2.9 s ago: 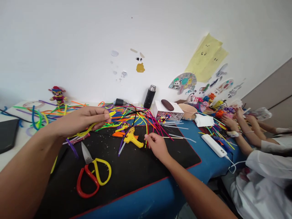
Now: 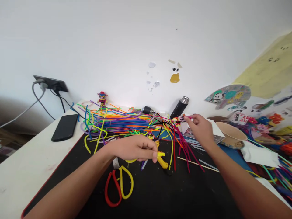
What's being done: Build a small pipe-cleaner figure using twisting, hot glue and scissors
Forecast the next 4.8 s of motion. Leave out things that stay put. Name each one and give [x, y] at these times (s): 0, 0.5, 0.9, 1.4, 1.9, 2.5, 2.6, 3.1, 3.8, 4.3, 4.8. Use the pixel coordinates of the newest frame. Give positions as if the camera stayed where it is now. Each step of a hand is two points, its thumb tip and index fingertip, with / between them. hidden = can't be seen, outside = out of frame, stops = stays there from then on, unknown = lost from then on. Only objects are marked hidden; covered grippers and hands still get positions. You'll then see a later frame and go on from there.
small pipe-cleaner figure with hat: [179, 120] [125, 99] [114, 100] stops
folded yellow pipe cleaner: [159, 155] [143, 140] [134, 128] [133, 125] [134, 123] [134, 123] [134, 123] [136, 118] [146, 117] [135, 128] [137, 131]
left hand: [157, 157]/[154, 164] [138, 143]/[135, 149] [131, 132]/[126, 137] [131, 128]/[126, 135] [131, 127]/[128, 133] [131, 127]/[128, 132] [131, 128]/[128, 133] [133, 121]/[131, 127] [148, 121]/[142, 126] [144, 120]/[141, 126] [145, 128]/[141, 133]
right hand: [185, 115]/[188, 120] [128, 96]/[131, 97] [115, 97]/[119, 97] [112, 97]/[117, 98] [110, 97]/[114, 97] [110, 95]/[114, 95] [110, 94]/[113, 94] [109, 103]/[112, 108] [142, 124]/[141, 129] [145, 127]/[142, 132] [147, 127]/[144, 131]

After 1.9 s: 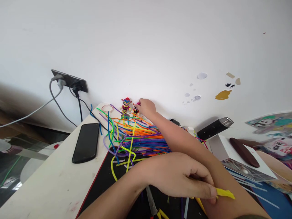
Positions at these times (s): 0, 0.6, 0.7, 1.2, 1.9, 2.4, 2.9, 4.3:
folded yellow pipe cleaner: [221, 192] [221, 191] [219, 190] [216, 177] [210, 162] [187, 169] [191, 174] [200, 173]
left hand: [222, 202]/[212, 207] [219, 200]/[210, 205] [218, 200]/[210, 205] [211, 181]/[208, 191] [244, 191]/[224, 190] [200, 160]/[192, 164] [206, 175]/[192, 175] [200, 180]/[192, 186]
right hand: [136, 105]/[139, 105] [136, 103]/[140, 103] [137, 102]/[139, 101] [143, 119]/[144, 124] [194, 162]/[185, 164] [200, 169]/[188, 169] [206, 172]/[193, 169] [208, 172]/[196, 170]

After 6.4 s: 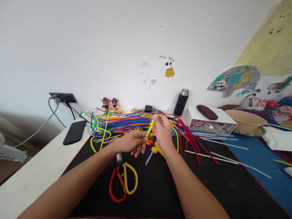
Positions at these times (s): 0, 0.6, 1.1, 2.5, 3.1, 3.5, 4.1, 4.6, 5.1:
folded yellow pipe cleaner: [151, 128] [148, 128] [143, 138] [133, 119] [132, 120] [132, 119] [134, 119] [135, 118] [136, 118]
left hand: [151, 139]/[147, 146] [149, 140]/[148, 144] [148, 137]/[144, 140] [133, 114]/[130, 117] [129, 112]/[129, 114] [129, 111]/[126, 114] [128, 110]/[125, 116] [128, 111]/[129, 112] [131, 114]/[131, 113]
right hand: [155, 113]/[154, 120] [151, 115]/[150, 120] [142, 119]/[143, 126] [136, 123]/[136, 131] [137, 123]/[137, 134] [138, 123]/[136, 131] [141, 121]/[142, 132] [142, 119]/[143, 131] [145, 118]/[144, 129]

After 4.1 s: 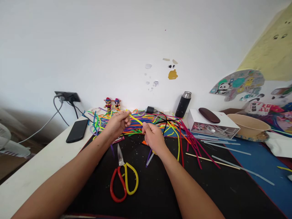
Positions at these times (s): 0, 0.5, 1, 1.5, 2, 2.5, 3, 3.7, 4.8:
folded yellow pipe cleaner: [136, 120] [137, 119] [138, 119] [138, 119] [137, 118] [135, 118] [143, 120] [148, 121] [145, 125]
left hand: [131, 111]/[128, 116] [131, 112]/[132, 112] [133, 114]/[134, 114] [132, 113]/[133, 111] [134, 115]/[136, 115] [132, 112]/[130, 114] [141, 119]/[139, 120] [142, 123]/[140, 128] [136, 131]/[141, 129]
right hand: [143, 121]/[144, 133] [145, 120]/[145, 132] [147, 119]/[146, 130] [146, 120]/[147, 131] [145, 120]/[145, 131] [143, 121]/[142, 131] [144, 120]/[143, 125] [144, 121]/[146, 129] [141, 129]/[141, 136]

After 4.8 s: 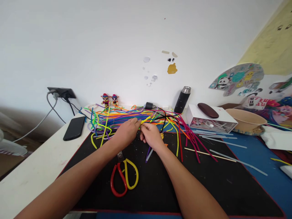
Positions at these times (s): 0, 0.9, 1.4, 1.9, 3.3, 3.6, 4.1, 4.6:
folded yellow pipe cleaner: [144, 121] [144, 122] [146, 122] [146, 121] [144, 118] [145, 119] [147, 116] [143, 114]
left hand: [135, 127]/[140, 125] [136, 125]/[137, 131] [144, 128]/[139, 133] [141, 126]/[139, 133] [145, 127]/[138, 134] [145, 127]/[141, 133] [144, 124]/[143, 131] [143, 124]/[135, 129]
right hand: [140, 126]/[140, 133] [139, 121]/[141, 130] [143, 118]/[148, 129] [144, 115]/[150, 129] [140, 119]/[141, 127] stops

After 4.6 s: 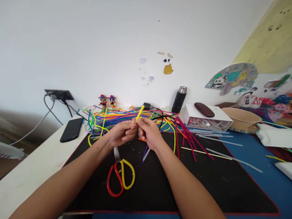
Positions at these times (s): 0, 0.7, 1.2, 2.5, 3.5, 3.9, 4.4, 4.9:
folded yellow pipe cleaner: [139, 114] [139, 116] [138, 118] [139, 117] [137, 120] [133, 120] [132, 121] [131, 125]
left hand: [139, 124]/[131, 129] [141, 123]/[136, 132] [140, 123]/[138, 132] [136, 119]/[129, 127] [135, 125]/[129, 128] [137, 123]/[132, 126] [134, 124]/[134, 128] [133, 124]/[134, 123]
right hand: [137, 118]/[136, 125] [138, 118]/[137, 124] [137, 118]/[138, 124] [139, 117]/[141, 124] [136, 120]/[140, 127] [135, 122]/[140, 130] [131, 125]/[136, 132] [129, 125]/[133, 134]

